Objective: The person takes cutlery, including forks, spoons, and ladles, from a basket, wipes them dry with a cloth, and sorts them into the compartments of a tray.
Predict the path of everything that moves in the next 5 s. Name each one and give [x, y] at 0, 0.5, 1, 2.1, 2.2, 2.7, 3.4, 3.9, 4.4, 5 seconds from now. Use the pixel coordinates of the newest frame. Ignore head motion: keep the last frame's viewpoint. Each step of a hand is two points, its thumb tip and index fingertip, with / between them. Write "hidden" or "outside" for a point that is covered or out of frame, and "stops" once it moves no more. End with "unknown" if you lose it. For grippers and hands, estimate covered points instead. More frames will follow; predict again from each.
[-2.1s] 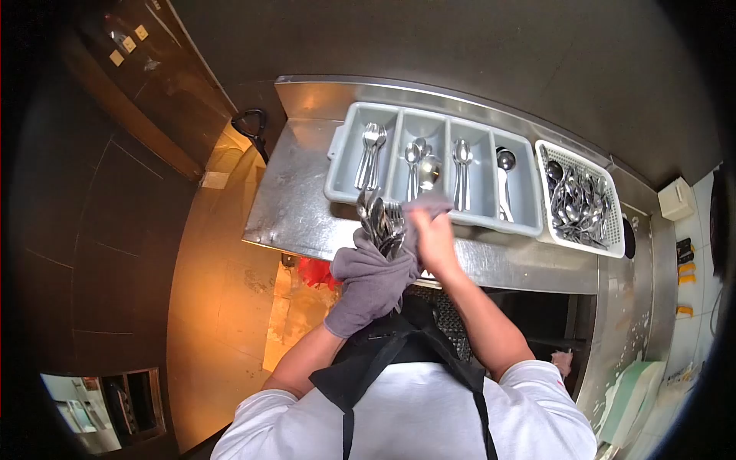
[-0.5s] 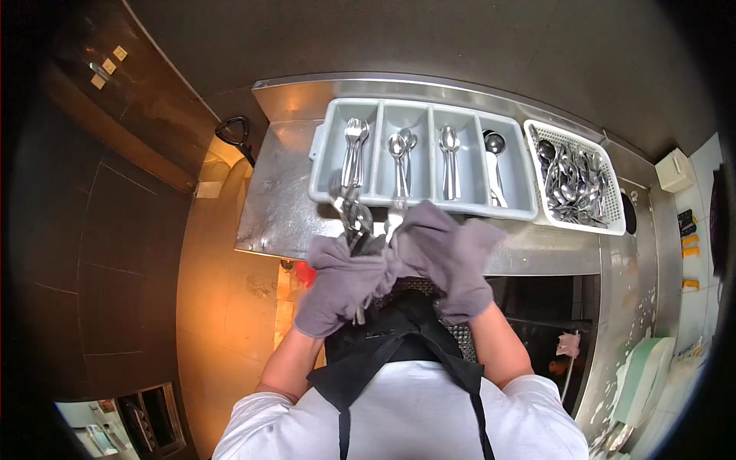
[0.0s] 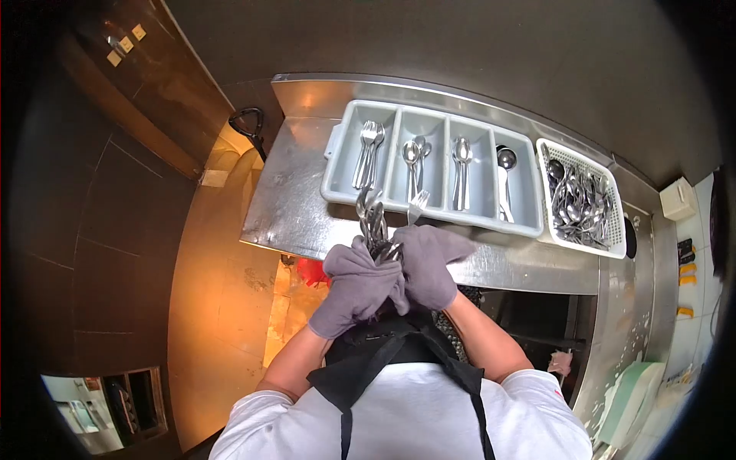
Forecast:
grey-purple cloth: [391, 274] [361, 264] [374, 284] [379, 274] [379, 275] [384, 274] [385, 278] stops
bunch of forks and spoons: [375, 232] [335, 246] [348, 259] [371, 233] [368, 232] [373, 228] [374, 235] [376, 239] [369, 240] [381, 238]
steel fork: [414, 214] [357, 188] hidden hidden hidden hidden hidden hidden hidden hidden
left hand: [396, 265]/[394, 267] [362, 300]/[361, 298] [371, 311]/[372, 309] [390, 288]/[392, 284] [385, 281]/[387, 277] [384, 271]/[383, 275] [396, 283]/[396, 280] [394, 291]/[395, 286] [387, 288]/[392, 282] [394, 291]/[394, 290]
right hand: [393, 261]/[401, 246] [368, 231]/[372, 227] [386, 251]/[388, 242] [389, 239]/[395, 238] [392, 236]/[396, 233] [393, 254]/[399, 240] [392, 248]/[402, 240] [399, 257]/[405, 251] [400, 268]/[404, 258] [426, 220]/[428, 212]

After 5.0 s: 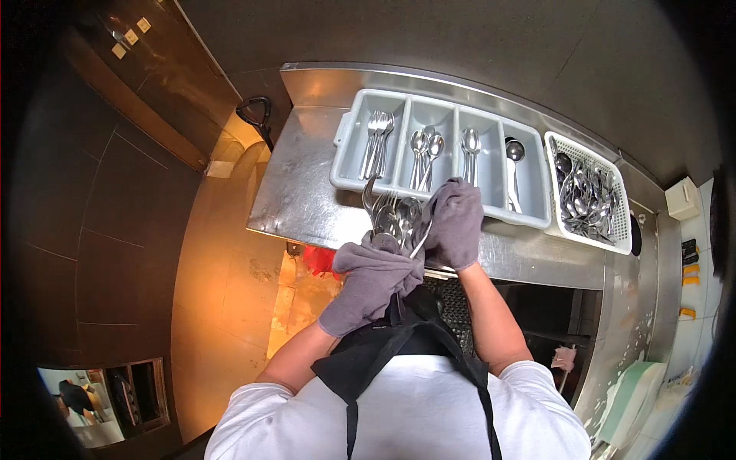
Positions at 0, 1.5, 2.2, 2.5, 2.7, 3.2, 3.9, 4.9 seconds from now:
grey-purple cloth: [398, 267] [394, 253] [399, 276] [401, 277] [402, 279] [405, 274] [361, 250] [423, 252]
bunch of forks and spoons: [391, 224] [387, 216] [386, 239] [395, 239] [394, 236] [396, 235] [333, 215] [420, 202]
steel spoon: [423, 236] [428, 174] hidden hidden hidden hidden hidden hidden
steel fork: hidden hidden [404, 245] [409, 241] [416, 243] [426, 240] [371, 161] hidden
left hand: [403, 279]/[404, 277] [398, 254]/[409, 259] [404, 293]/[409, 293] [403, 294]/[411, 291] [410, 283]/[413, 285] [402, 281]/[401, 278] [351, 256]/[362, 259] [426, 256]/[420, 255]
right hand: [437, 206]/[439, 198] [411, 217]/[420, 216] [409, 267]/[420, 268] [419, 252]/[420, 250] [420, 241]/[424, 238] [444, 198]/[447, 204] [376, 229]/[381, 198] [444, 220]/[451, 215]

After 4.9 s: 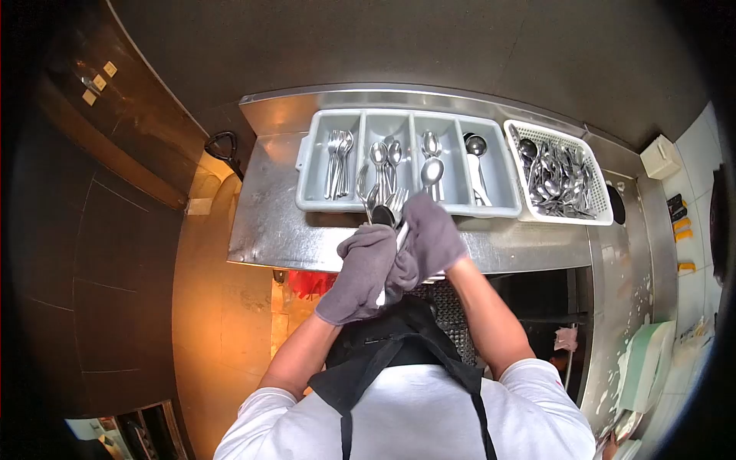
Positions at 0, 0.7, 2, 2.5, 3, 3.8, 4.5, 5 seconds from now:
grey-purple cloth: [391, 260] [385, 265] [392, 267] [382, 272] [321, 265] [356, 258] [370, 265] [401, 263]
bunch of forks and spoons: [379, 213] [378, 223] [377, 225] [360, 224] [289, 229] [332, 213] [370, 213] hidden
steel fork: hidden hidden hidden [394, 208] [324, 176] hidden hidden hidden
left hand: [393, 263]/[388, 264] [390, 274]/[389, 267] [401, 274]/[399, 272] [379, 282]/[378, 275] [332, 278]/[331, 269] [332, 255]/[330, 253] [376, 266]/[373, 260] [388, 264]/[386, 252]
right hand: [407, 226]/[414, 220] [419, 204]/[426, 198] [399, 258]/[406, 243] [386, 242]/[384, 234] [334, 237]/[335, 223] [370, 235]/[374, 221] [377, 231]/[387, 223] [431, 211]/[436, 209]

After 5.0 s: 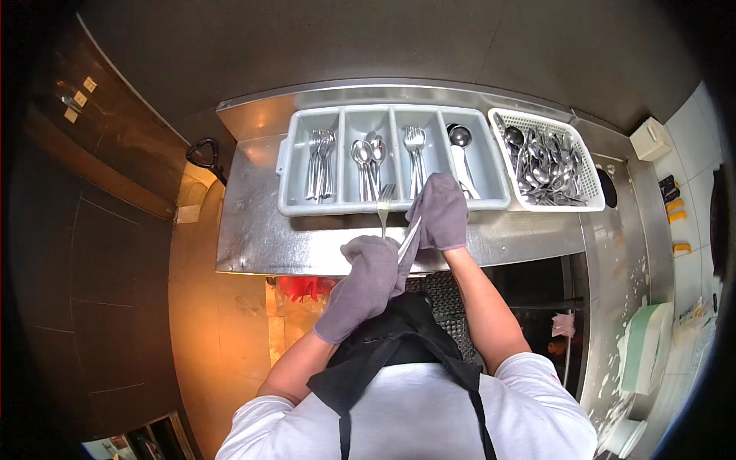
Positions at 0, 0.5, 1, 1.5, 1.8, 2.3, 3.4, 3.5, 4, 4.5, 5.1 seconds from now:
grey-purple cloth: [389, 264] [390, 259] [388, 266] [358, 259] [327, 260] [275, 241] [296, 222] [296, 219] [294, 220] [325, 211] [323, 211]
steel fork: [413, 233] [415, 191] hidden hidden hidden hidden hidden hidden hidden hidden hidden
steel fork: [384, 214] [383, 202] [405, 237] [332, 177] [317, 172] [317, 172] [317, 172] [317, 172] hidden hidden hidden
left hand: [375, 267]/[372, 255] [390, 260]/[389, 256] [393, 272]/[389, 276] [349, 228]/[354, 241] [329, 225]/[337, 228] [273, 218]/[258, 203] [290, 195]/[287, 193] [297, 196]/[292, 188] [307, 200]/[296, 181] [308, 172]/[313, 164] [297, 164]/[319, 165]
right hand: [416, 209]/[421, 206] [400, 225]/[405, 214] [411, 217]/[417, 205] [379, 244]/[379, 234] [361, 271]/[364, 261] [467, 237]/[474, 234] [395, 148]/[405, 158] [355, 160]/[368, 170] [368, 202]/[376, 201] [551, 173]/[556, 175] [504, 156]/[533, 153]

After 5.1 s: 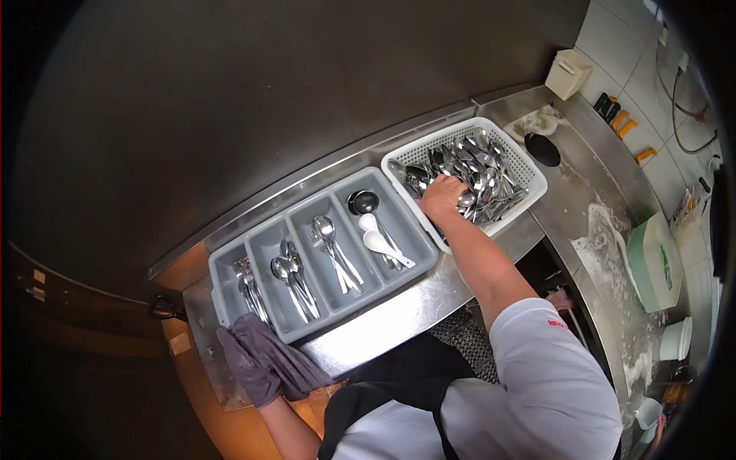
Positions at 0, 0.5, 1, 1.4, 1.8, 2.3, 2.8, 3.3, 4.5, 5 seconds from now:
grey-purple cloth: [267, 361] [261, 361] [264, 363] [268, 362] [271, 365] [289, 369] [444, 210] [429, 190] [411, 288] [379, 368]
bunch of large spoons and ladles: [439, 182] [429, 182] [432, 184] [435, 190] [436, 196] [476, 161] [484, 136] [483, 152] [548, 154] [440, 337]
left hand: [226, 334]/[243, 323] [220, 335]/[240, 323] [222, 336]/[242, 325] [223, 334]/[243, 325] [225, 334]/[242, 328] [284, 329]/[279, 325] [466, 225]/[467, 205] [444, 163]/[449, 145] [430, 295]/[413, 257] [423, 347]/[414, 320]
right hand: [416, 201]/[446, 179] [426, 196]/[438, 182] [417, 202]/[442, 173] [424, 200]/[422, 193] [419, 204]/[417, 200] [459, 163]/[459, 163] [461, 155]/[473, 135] [457, 165]/[456, 161] [512, 154]/[518, 143] [409, 355]/[420, 339]

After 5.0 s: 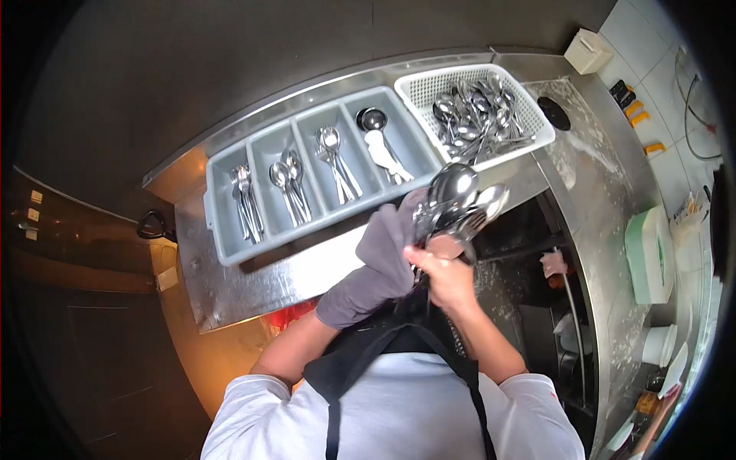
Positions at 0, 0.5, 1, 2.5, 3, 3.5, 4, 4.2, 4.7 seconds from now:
grey-purple cloth: [374, 267] [321, 331] [310, 325] [331, 301] [327, 302] [328, 304] [329, 311] [331, 314] [301, 278]
bunch of large spoons and ladles: [449, 219] [375, 278] [354, 275] [354, 246] [340, 246] [352, 250] [353, 259] [351, 257] [195, 240]
left hand: [425, 247]/[418, 213] [382, 332]/[379, 299] [354, 313]/[360, 291] [359, 269]/[373, 266] [373, 277]/[375, 259] [372, 282]/[344, 259] [381, 287]/[374, 249] [372, 297]/[371, 281] [244, 278]/[228, 255]
right hand: [409, 254]/[421, 242] [340, 339]/[356, 296] [336, 332]/[346, 312] [420, 216]/[420, 175] [361, 237]/[365, 235] [367, 268]/[374, 218] [385, 260]/[376, 218] [410, 271]/[385, 208] [377, 286]/[367, 247]

